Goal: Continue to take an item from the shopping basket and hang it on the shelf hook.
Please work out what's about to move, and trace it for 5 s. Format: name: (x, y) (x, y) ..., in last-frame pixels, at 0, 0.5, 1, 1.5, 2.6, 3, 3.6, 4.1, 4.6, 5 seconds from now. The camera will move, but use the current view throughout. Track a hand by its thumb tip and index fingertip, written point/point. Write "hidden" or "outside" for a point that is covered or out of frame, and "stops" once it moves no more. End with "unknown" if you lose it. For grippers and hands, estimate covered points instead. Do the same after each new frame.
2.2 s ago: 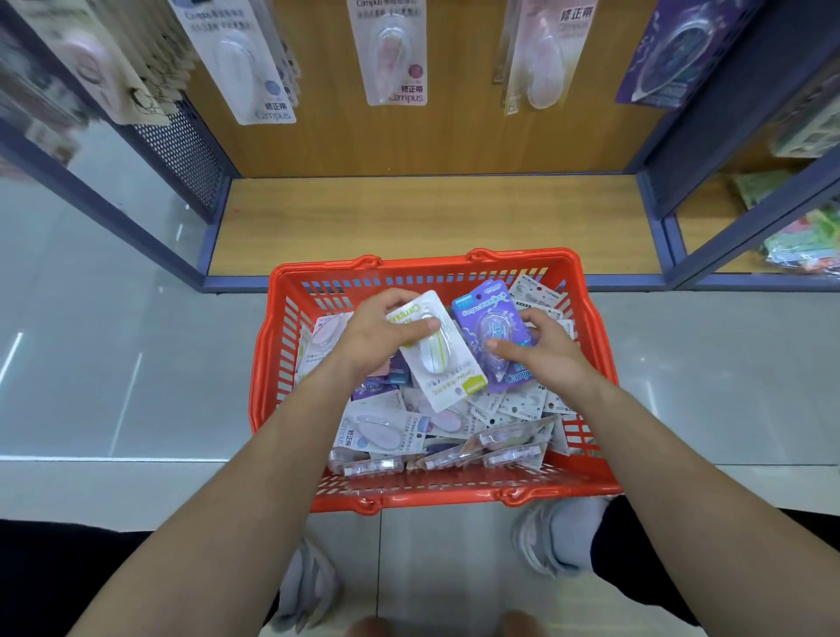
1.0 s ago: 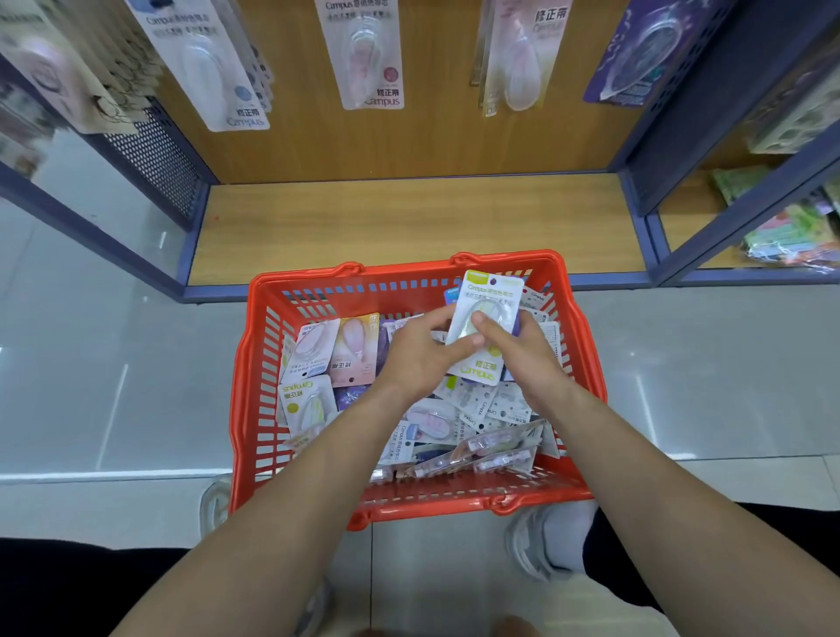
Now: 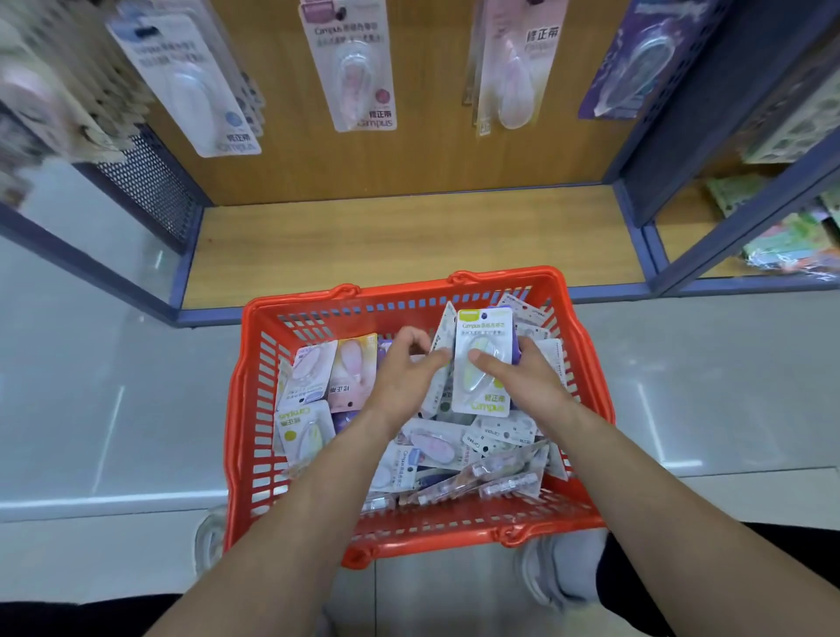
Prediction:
white and green correction tape pack: (482, 361) (491, 356) (501, 344) (458, 257) (348, 203) (356, 201) (355, 196) (400, 147) (520, 125) (736, 106)
purple correction tape pack: (516, 348) (489, 319) (453, 279) (399, 220) (308, 184) (313, 185) (311, 178) (339, 103) (622, 153) outside
white and blue correction tape pack: (440, 357) (452, 358) (445, 333) (334, 239) (164, 120) (161, 116) (186, 98) stops
left hand: (444, 350)/(428, 355) (463, 356)/(427, 319) (454, 326)/(416, 291) (334, 241)/(320, 214) (147, 110)/(138, 71) (140, 103)/(131, 69) (183, 77)/(161, 121) (399, 187)/(360, 150) (511, 160)/(502, 131) (704, 137)/(681, 103)
right hand: (472, 347)/(490, 338) (472, 343)/(484, 330) (469, 337)/(472, 314) (439, 252)/(443, 228) (335, 202)/(351, 181) (341, 202)/(361, 183) (337, 193)/(356, 175) (375, 110)/(398, 127) (629, 130)/(625, 132) outside

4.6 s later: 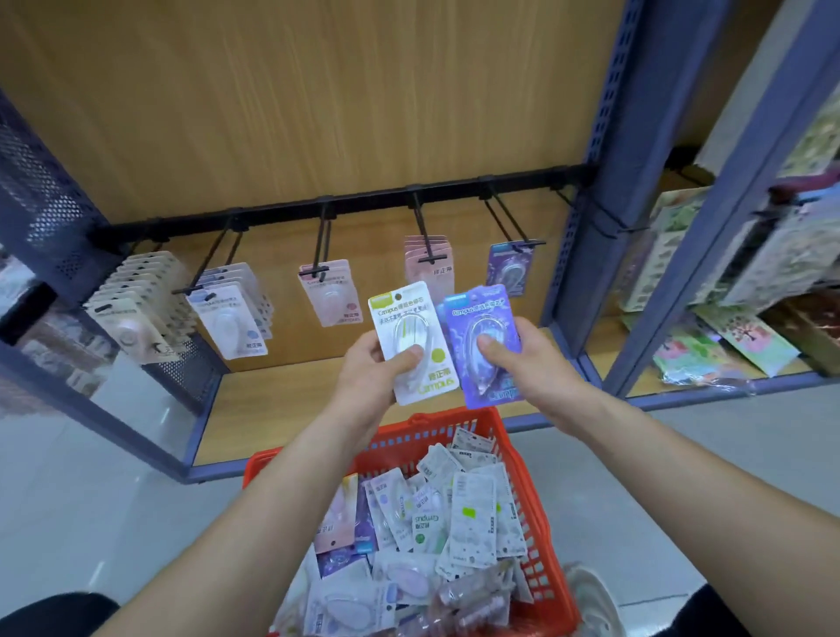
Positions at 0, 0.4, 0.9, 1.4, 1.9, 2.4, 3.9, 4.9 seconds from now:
white and green correction tape pack: (413, 343) (528, 316) (592, 273) (589, 276) (576, 266) (583, 252) stops
purple correction tape pack: (482, 345) (626, 323) (667, 322) (668, 330) (662, 326) (611, 320) (513, 285) (493, 264)
purple correction tape pack: hidden hidden hidden hidden hidden (614, 311) (567, 328) (512, 287)
left hand: (418, 355)/(414, 337) (542, 325)/(526, 305) (603, 276)/(592, 264) (605, 277)/(592, 270) (595, 267)/(565, 259) (608, 330)/(590, 325) (511, 285)/(498, 281) (440, 321)/(439, 313)
right hand: (480, 335)/(483, 333) (620, 310)/(630, 311) (665, 308)/(674, 307) (666, 312)/(675, 314) (657, 310)/(665, 311) (618, 308)/(630, 311) (582, 313)/(587, 308) (523, 275)/(520, 268)

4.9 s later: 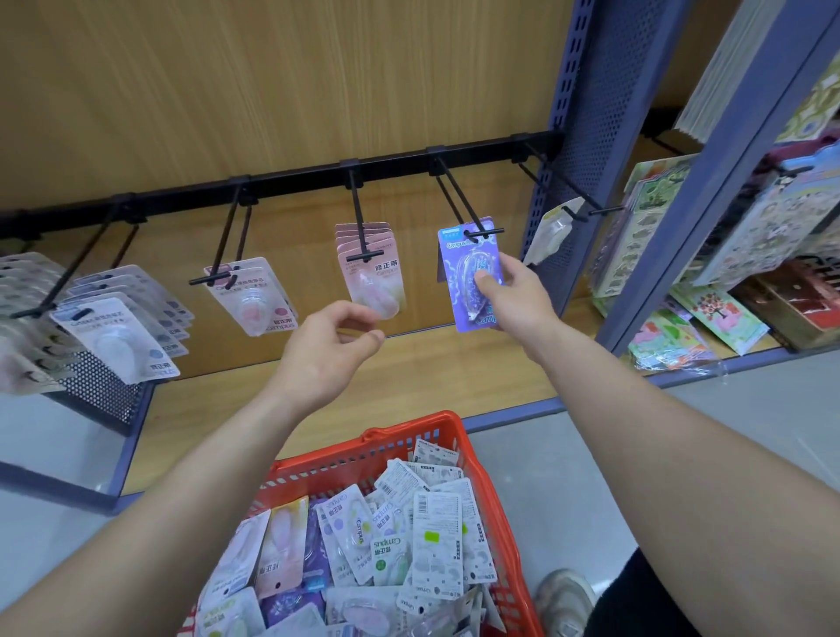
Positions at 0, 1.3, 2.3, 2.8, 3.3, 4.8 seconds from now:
purple correction tape pack: (472, 276) (496, 250) stops
pink and yellow correction tape pack: (282, 545) (254, 556) (270, 555) (281, 555) (210, 562) hidden
white and blue correction tape pack: (236, 556) (230, 553) (276, 578) (250, 580) (223, 633) outside
left hand: (380, 333)/(378, 322) (257, 580)/(233, 557) (295, 576)/(263, 510) (268, 561)/(258, 541) outside/(249, 578) (156, 635)/(127, 616)
right hand: (480, 269)/(476, 259) (278, 542)/(296, 529) (308, 552)/(302, 535) (301, 568)/(314, 523) (244, 568)/(267, 554) (292, 602)/(295, 579)

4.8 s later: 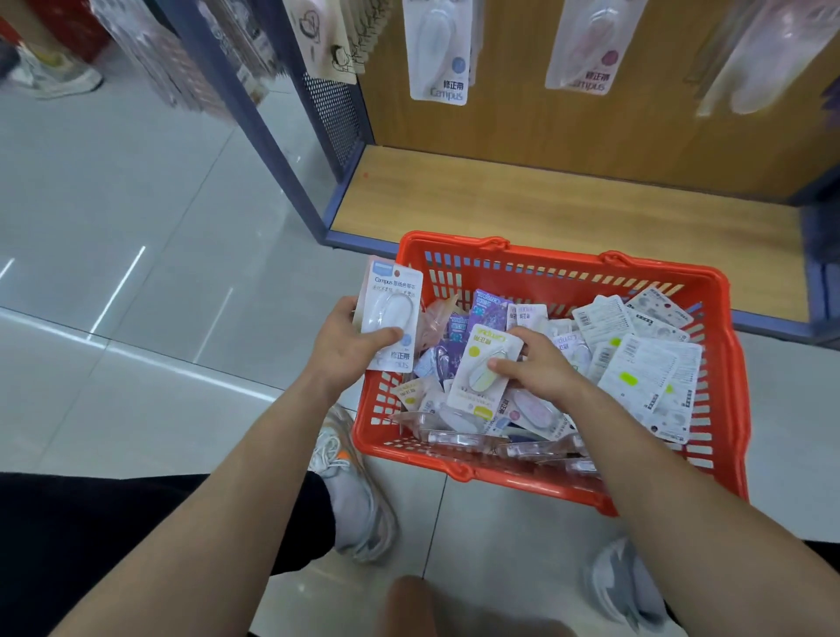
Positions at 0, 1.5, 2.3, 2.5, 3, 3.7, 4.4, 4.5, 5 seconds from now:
white and blue correction tape pack: (390, 315) (521, 316) (485, 228) (490, 228) (516, 234) (518, 231) (513, 228) stops
white and green correction tape pack: (483, 372) (673, 297) (615, 244) (622, 272) (655, 218) (641, 214) (631, 211) (635, 210) (652, 201)
white and blue correction tape pack: hidden (574, 373) (559, 198) (564, 197) (572, 246) (568, 267) (558, 254) (561, 253) (568, 236)
left hand: (398, 327)/(374, 305) (544, 353)/(527, 295) (520, 242)/(498, 223) (524, 243)/(501, 222) (549, 251)/(523, 221) (550, 248)/(511, 208) (546, 234)/(506, 185) (544, 232)/(512, 188) (541, 223)/(508, 188)
right hand: (487, 363)/(491, 348) (699, 276)/(665, 239) (624, 274)/(636, 243) (611, 307)/(603, 264) (626, 246)/(637, 202) (608, 237)/(606, 200) (610, 232)/(598, 204) (613, 230)/(604, 203) (634, 212)/(619, 191)

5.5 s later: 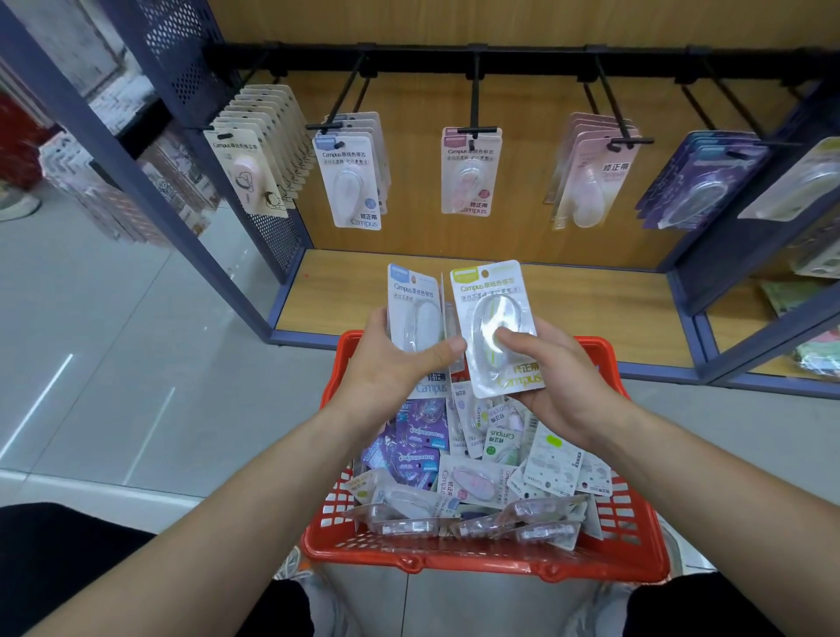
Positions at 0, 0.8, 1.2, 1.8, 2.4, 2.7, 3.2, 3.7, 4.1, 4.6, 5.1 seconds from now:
pink and yellow correction tape pack: hidden hidden hidden (677, 246) (757, 230) (758, 235) (764, 226) hidden hidden hidden (416, 230)
white and blue correction tape pack: (419, 330) (403, 292) (405, 291) hidden hidden hidden hidden hidden (520, 307) (471, 299) (369, 281)
white and green correction tape pack: (496, 328) (505, 310) (522, 301) (749, 267) (821, 224) (822, 222) (811, 189) stops
white and blue correction tape pack: (453, 335) (464, 321) (520, 344) outside outside outside outside outside (807, 292) (633, 336) (423, 290)
left hand: (463, 342)/(422, 308) (460, 321)/(450, 294) (476, 310)/(454, 276) (614, 276)/(611, 237) (707, 251)/(700, 222) (710, 253)/(704, 224) (721, 255)/(698, 224) (662, 272)/(661, 255) (533, 293)/(533, 274) (490, 305)/(481, 272) (389, 281)/(370, 251)
right hand: (496, 333)/(482, 312) (509, 313)/(485, 305) (530, 320)/(524, 297) (794, 278)/(787, 256) outside outside (781, 243)/(762, 260) (681, 294)/(679, 296) (637, 302)/(633, 264) (537, 296)/(549, 280) (438, 317)/(458, 266)

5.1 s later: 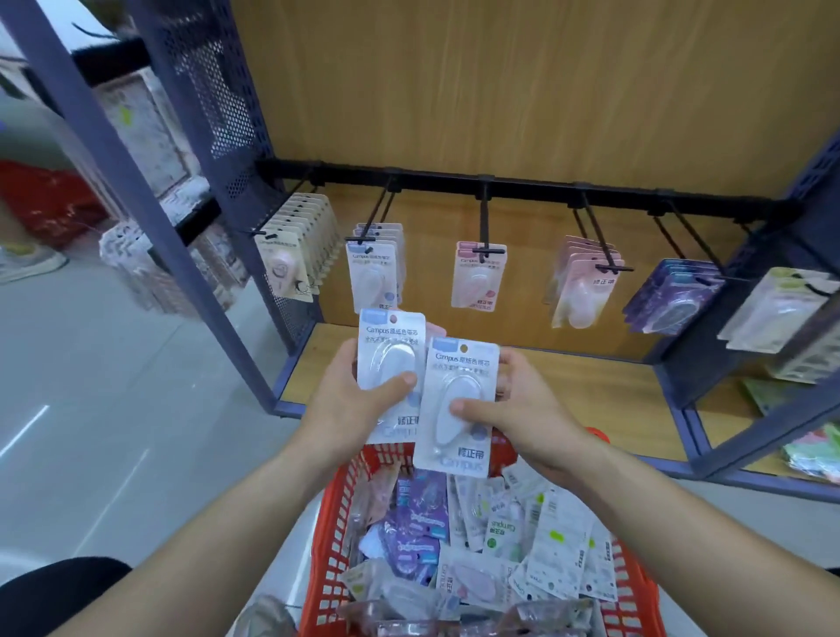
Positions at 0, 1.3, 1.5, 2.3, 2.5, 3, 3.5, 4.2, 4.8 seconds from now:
pink and yellow correction tape pack: (436, 332) (326, 311) (333, 309) (321, 327) (294, 336) (292, 330) (311, 329) (486, 347) (590, 306)
white and blue correction tape pack: (391, 374) (296, 341) (301, 339) (412, 317) (379, 301) (372, 293) (374, 273) stops
white and blue correction tape pack: (457, 406) (340, 267) (349, 254) (349, 254) (349, 254) hidden hidden hidden hidden
left hand: (409, 375)/(394, 347) (308, 336)/(294, 317) (314, 335)/(300, 316) (329, 334)/(315, 311) (294, 342)/(288, 322) (293, 339)/(283, 315) (315, 339)/(302, 315) (481, 360)/(471, 338) (587, 316)/(579, 300)
right hand: (451, 410)/(469, 363) (373, 267)/(381, 284) (379, 287)/(409, 286) (420, 312)/(430, 314) (383, 298)/(397, 297) (376, 285)/(388, 286) (378, 282)/(392, 299) (585, 370)/(604, 353) (641, 393)/(646, 365)

